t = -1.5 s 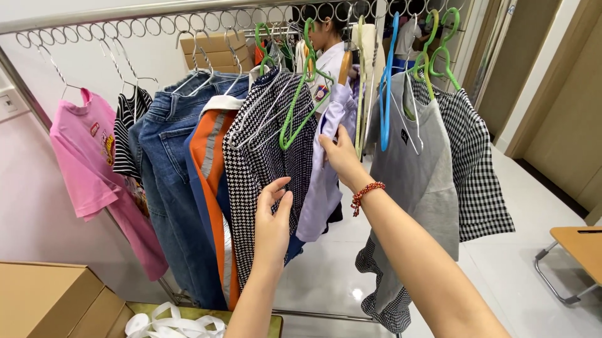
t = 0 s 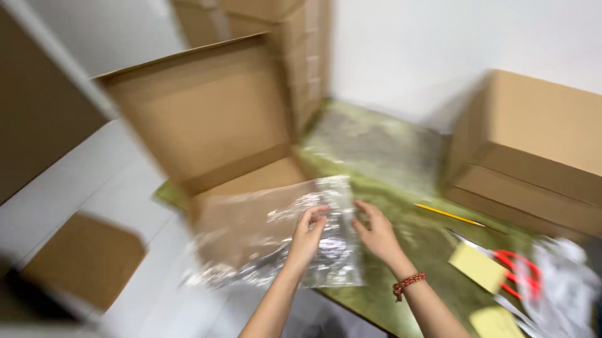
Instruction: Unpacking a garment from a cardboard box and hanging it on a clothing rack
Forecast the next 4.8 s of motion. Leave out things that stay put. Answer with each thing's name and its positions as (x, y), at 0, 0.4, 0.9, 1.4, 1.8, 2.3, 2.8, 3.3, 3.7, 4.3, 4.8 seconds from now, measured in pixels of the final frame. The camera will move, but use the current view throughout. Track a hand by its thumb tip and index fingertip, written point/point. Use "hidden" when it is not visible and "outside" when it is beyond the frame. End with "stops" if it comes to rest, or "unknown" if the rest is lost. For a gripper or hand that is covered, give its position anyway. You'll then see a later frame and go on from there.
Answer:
clear plastic zip bag: (275, 235) (276, 238) (269, 228) (239, 237) (250, 243) (261, 245) (263, 235) (276, 233) (278, 232) (286, 229) (328, 207)
left hand: (324, 218)/(326, 207) (202, 256)/(180, 251) (177, 275)/(173, 274) (202, 232)/(190, 225) (277, 185)/(273, 183) (287, 196)/(283, 196) (266, 180)/(262, 183) (264, 177)/(262, 180) (271, 176)/(268, 177) (267, 170)/(265, 173) (288, 136)/(297, 148)
right hand: (351, 221)/(353, 201) (339, 211)/(351, 206) (336, 194)/(341, 189) (297, 211)/(297, 208) (300, 212)/(296, 206) (302, 208)/(300, 204) (316, 213)/(316, 208) (333, 214)/(333, 212) (340, 221)/(342, 216) (348, 213)/(352, 215) (373, 222)/(366, 205)

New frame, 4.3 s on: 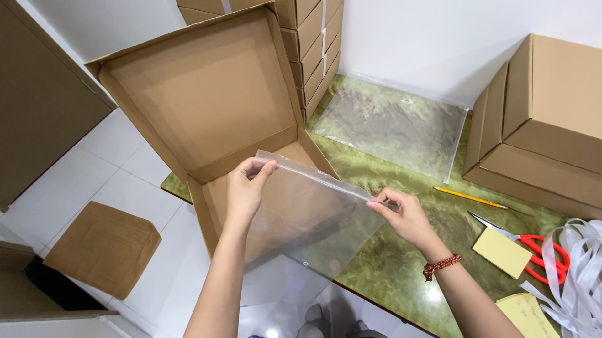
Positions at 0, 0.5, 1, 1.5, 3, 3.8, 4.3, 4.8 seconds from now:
clear plastic zip bag: (301, 225) (350, 197) (408, 140) (398, 79) (367, 116) stops
cardboard box with hinged lid: (235, 150) (235, 150) (235, 150) (235, 150) (248, 154) (259, 184) (251, 181) (257, 159)
left hand: (277, 163)/(275, 165) (299, 124)/(309, 137) (338, 89)/(327, 75) (318, 134)/(321, 129) (197, 251)/(199, 241) (187, 267)/(204, 259) (169, 260)/(192, 245) (125, 221)/(155, 199)
right hand: (366, 204)/(370, 206) (394, 213)/(385, 194) (474, 142)/(476, 128) (427, 134)/(425, 132) (291, 106)/(298, 88) (334, 163)/(330, 163) (334, 170)/(325, 172) (344, 113)/(333, 110)

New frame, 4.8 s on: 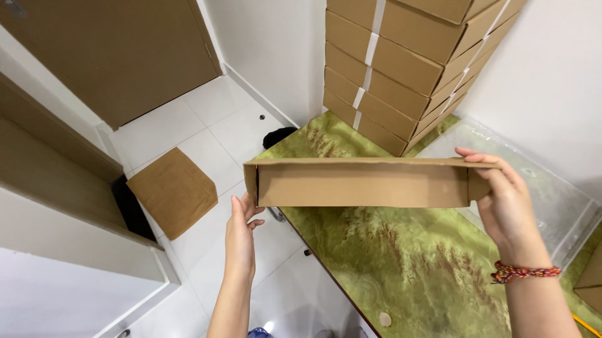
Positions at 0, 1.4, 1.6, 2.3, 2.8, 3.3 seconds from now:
cardboard box with hinged lid: (362, 183) (365, 175) (363, 176) (375, 208) (530, 240) outside
left hand: (233, 198)/(256, 184) (254, 175)/(247, 163) (272, 181)/(250, 167) (269, 182)/(287, 189) (412, 176)/(431, 181) outside
right hand: (479, 170)/(469, 164) (461, 170)/(474, 142) (460, 176)/(477, 151) (497, 215)/(484, 201) outside outside

